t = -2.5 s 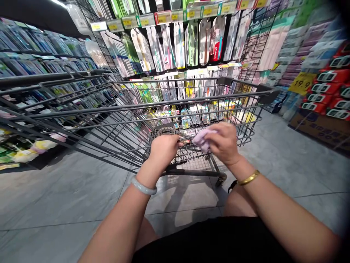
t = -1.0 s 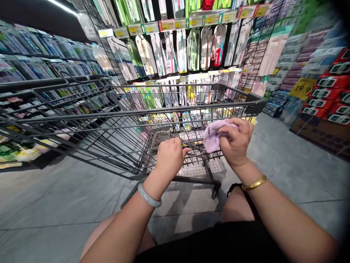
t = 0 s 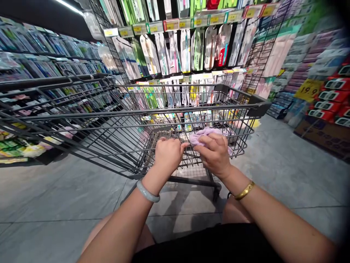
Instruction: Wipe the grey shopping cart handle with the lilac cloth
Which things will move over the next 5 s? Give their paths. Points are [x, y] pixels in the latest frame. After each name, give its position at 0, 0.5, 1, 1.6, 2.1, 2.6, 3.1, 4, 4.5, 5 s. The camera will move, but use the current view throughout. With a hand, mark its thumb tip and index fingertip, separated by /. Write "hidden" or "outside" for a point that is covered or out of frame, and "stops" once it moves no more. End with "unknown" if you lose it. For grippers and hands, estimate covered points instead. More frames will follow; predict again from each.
grey shopping cart: [172, 131] [173, 131] [166, 135] [157, 134] [143, 134] [146, 132] [154, 130] [118, 161] [146, 155] [142, 148]
lilac cloth: [203, 137] [196, 141] [187, 146] [203, 128] [193, 121] [210, 124] [218, 133] [227, 165] [211, 147] [200, 126]
left hand: [188, 143]/[178, 148] [181, 147]/[171, 153] [174, 152]/[163, 159] [172, 150]/[160, 157] [173, 123]/[167, 106] [174, 122]/[166, 116] [160, 117]/[152, 124] [176, 185]/[180, 151] unknown
right hand: [203, 146]/[198, 146] [197, 149]/[192, 150] [186, 156]/[183, 158] [199, 135]/[195, 132] [192, 128]/[192, 122] [213, 132]/[208, 126] [224, 144]/[217, 136] [235, 147]/[222, 142] [222, 145]/[209, 141] [211, 119]/[200, 114]

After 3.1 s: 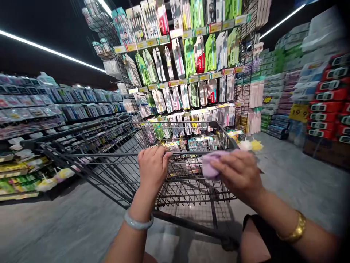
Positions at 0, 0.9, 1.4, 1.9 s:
grey shopping cart: [167, 162] [153, 185] [166, 182] [164, 177]
lilac cloth: [213, 163] [218, 188] [206, 175] [200, 157]
left hand: [171, 152]/[165, 157] [184, 194]/[186, 178] unknown
right hand: [220, 171]/[212, 165] [223, 174]/[212, 171] [215, 173]/[204, 171] [208, 151]/[199, 148]

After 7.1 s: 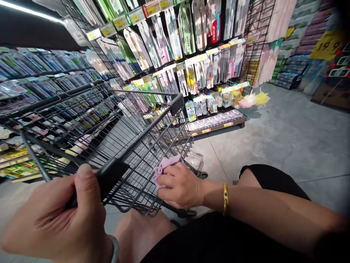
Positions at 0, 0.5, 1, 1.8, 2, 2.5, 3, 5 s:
grey shopping cart: hidden hidden [128, 143] [130, 148] [129, 153] [112, 158] [86, 172] outside
lilac cloth: [166, 168] [174, 147] [191, 129] [197, 126] [198, 127] [189, 138] [166, 144] outside
right hand: [166, 186]/[165, 186] [177, 160]/[174, 162] [195, 128]/[193, 129] [196, 122]/[197, 123] [195, 123]/[197, 124] [185, 131]/[187, 130] [162, 130]/[162, 132] [21, 238]/outside

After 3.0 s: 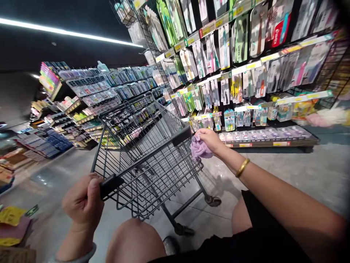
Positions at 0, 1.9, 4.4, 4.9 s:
grey shopping cart: [147, 153] [110, 163] [122, 166] [128, 162]
lilac cloth: [199, 148] [107, 179] [103, 186] [112, 185]
left hand: [100, 181]/[102, 185] [99, 173]/[101, 177] unknown
right hand: [198, 136]/[197, 137] [115, 178]/[107, 174] [101, 174]/[100, 173] [113, 175]/[110, 167]

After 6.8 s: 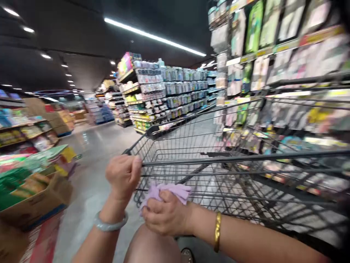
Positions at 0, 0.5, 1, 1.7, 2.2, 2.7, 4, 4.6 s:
grey shopping cart: [219, 172] [239, 167] [258, 163] [316, 163] [310, 158] [349, 152] [333, 156] [326, 153]
lilac cloth: [167, 193] [180, 180] [198, 171] [230, 170] [247, 154] [296, 155] [307, 189] outside
right hand: [148, 219]/[147, 219] [170, 205]/[168, 205] [190, 192]/[189, 191] [229, 188]/[227, 187] [256, 164]/[253, 158] [299, 166]/[295, 159] [317, 199]/[312, 199] outside

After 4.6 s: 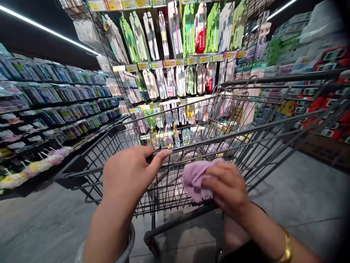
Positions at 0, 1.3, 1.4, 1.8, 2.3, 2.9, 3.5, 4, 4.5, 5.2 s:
grey shopping cart: [178, 161] [178, 158] [178, 157] [179, 158] [183, 154] [177, 152] [177, 153] [174, 151] [175, 150] [170, 151]
lilac cloth: [198, 179] [197, 169] [197, 182] [230, 159] [247, 146] [234, 145] [241, 138] [260, 134] [312, 93] [241, 153]
left hand: [170, 151]/[153, 162] [167, 145]/[156, 152] [165, 145]/[154, 154] [142, 141]/[145, 152] [133, 140]/[137, 147] [191, 166]/[198, 159] [174, 148]/[168, 131] [176, 153]/[168, 135] [174, 151]/[168, 135] [174, 151]/[164, 136]
right hand: [207, 183]/[201, 183] [207, 173]/[201, 172] [204, 186]/[198, 186] [240, 159]/[235, 155] [256, 149]/[259, 146] [237, 156]/[239, 148] [243, 145]/[245, 135] [263, 137]/[263, 127] [320, 88]/[322, 81] [244, 154]/[239, 150]

